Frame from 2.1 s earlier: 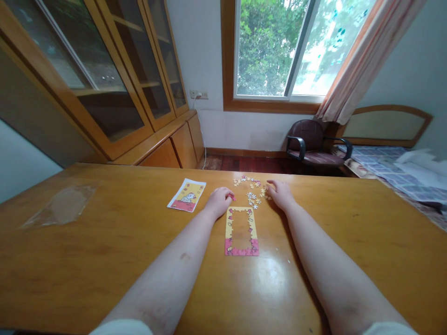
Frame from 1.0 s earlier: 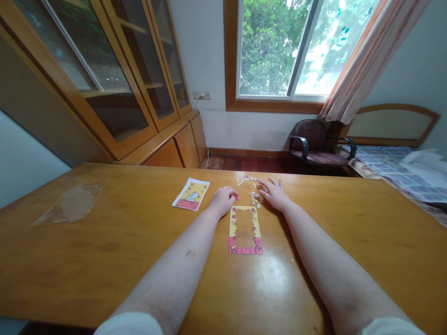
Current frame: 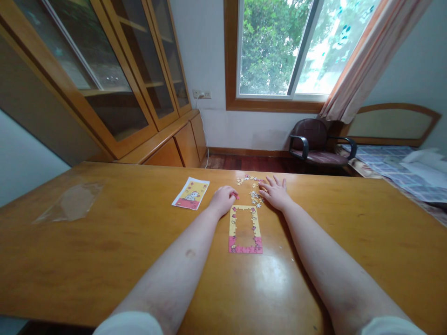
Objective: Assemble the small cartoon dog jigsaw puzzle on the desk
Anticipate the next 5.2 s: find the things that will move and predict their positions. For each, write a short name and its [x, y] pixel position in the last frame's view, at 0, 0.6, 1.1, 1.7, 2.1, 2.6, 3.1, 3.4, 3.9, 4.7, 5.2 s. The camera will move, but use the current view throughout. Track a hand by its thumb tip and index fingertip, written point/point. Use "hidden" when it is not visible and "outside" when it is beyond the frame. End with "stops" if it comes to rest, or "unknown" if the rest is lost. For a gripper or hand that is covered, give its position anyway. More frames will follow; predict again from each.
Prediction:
left hand: [233, 196]/[238, 198] [233, 195]/[238, 199] [233, 195]/[238, 198] [233, 195]/[238, 199] [233, 195]/[237, 191] [232, 196]/[237, 191] [233, 196]/[237, 191] [233, 196]/[237, 190] [233, 196]/[238, 193] [237, 198]/[240, 189] [242, 198]/[242, 192]
right hand: [260, 190]/[259, 185] [263, 189]/[261, 185] [268, 192]/[263, 193] [266, 186]/[264, 187] [249, 195]/[247, 190] [255, 185]/[256, 179] [247, 195]/[246, 191] [241, 193]/[238, 191] [234, 189]/[234, 182] [263, 195]/[258, 188] [256, 196]/[254, 187]

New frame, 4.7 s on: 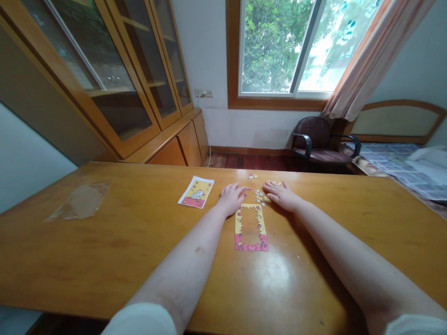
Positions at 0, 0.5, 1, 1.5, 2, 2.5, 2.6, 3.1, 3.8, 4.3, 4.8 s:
right hand: [267, 193]/[262, 187] [260, 195]/[258, 185] [256, 183]/[253, 183] [254, 183]/[250, 184] [251, 182]/[249, 176] [256, 183]/[252, 179] [261, 182]/[256, 181] [269, 192]/[272, 180] [270, 193]/[266, 182] [261, 209]/[257, 192] unknown

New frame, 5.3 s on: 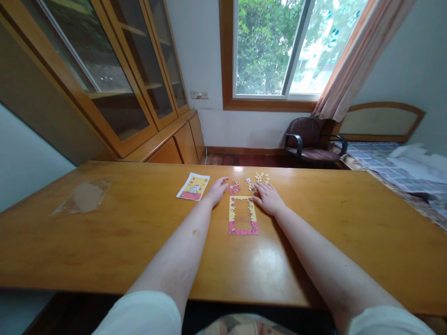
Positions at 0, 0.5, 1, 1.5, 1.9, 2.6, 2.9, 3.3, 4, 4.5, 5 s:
left hand: [226, 184]/[228, 179] [222, 194]/[226, 185] [229, 194]/[234, 189] [226, 192]/[230, 189] [224, 192]/[226, 191] [226, 193]/[225, 194] [226, 193]/[225, 194] [228, 195]/[232, 197] [227, 196]/[232, 196] [226, 195]/[224, 195] [224, 192]/[224, 194]
right hand: [252, 196]/[253, 185] [259, 194]/[265, 184] [257, 197]/[257, 190] [257, 197]/[257, 192] [257, 197]/[256, 192] [244, 215]/[245, 199] [246, 212]/[245, 198] [247, 208]/[246, 195] [249, 203]/[249, 193] [252, 201]/[254, 193] [248, 196]/[251, 183]

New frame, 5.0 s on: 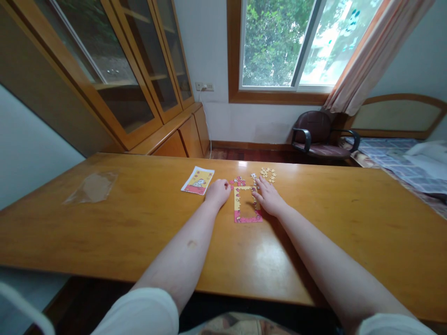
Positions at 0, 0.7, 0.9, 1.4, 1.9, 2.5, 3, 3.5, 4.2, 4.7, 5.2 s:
bunch of white patterned puzzle pieces: [256, 179] hidden hidden hidden hidden hidden [281, 198] stops
single pink puzzle piece: hidden hidden hidden hidden hidden hidden hidden [233, 191] [234, 192] [247, 199] [246, 199]
left hand: [228, 186]/[228, 189] [227, 186]/[228, 189] [239, 190]/[241, 185] [253, 207]/[250, 190] unknown
right hand: [253, 191]/[256, 179] [256, 191]/[254, 180] [259, 191]/[256, 182] [268, 199]/[265, 187] [271, 199]/[269, 188] [264, 201]/[263, 186] [249, 203]/[251, 188] [253, 198]/[253, 185] [254, 197]/[251, 189] [249, 202]/[250, 201] [250, 201]/[248, 201]

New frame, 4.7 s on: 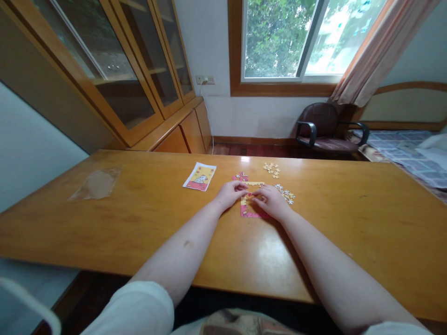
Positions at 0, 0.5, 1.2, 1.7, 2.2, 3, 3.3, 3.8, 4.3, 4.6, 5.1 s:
single pink puzzle piece: [249, 195] [249, 195] [250, 193] [250, 194] [248, 208] stops
left hand: [248, 192]/[248, 189] [251, 194]/[249, 192] [248, 192]/[246, 196] [247, 190]/[245, 194] [241, 201]/[235, 200] [245, 207]/[235, 204] stops
right hand: [252, 198]/[252, 197] [253, 197]/[251, 197] [254, 196]/[253, 195] [254, 196]/[252, 198] [251, 210]/[248, 214] [252, 212]/[248, 215] [252, 211]/[249, 215] [253, 212]/[249, 215] [251, 216]/[249, 217] [250, 215]/[249, 216] [249, 216]/[245, 216]

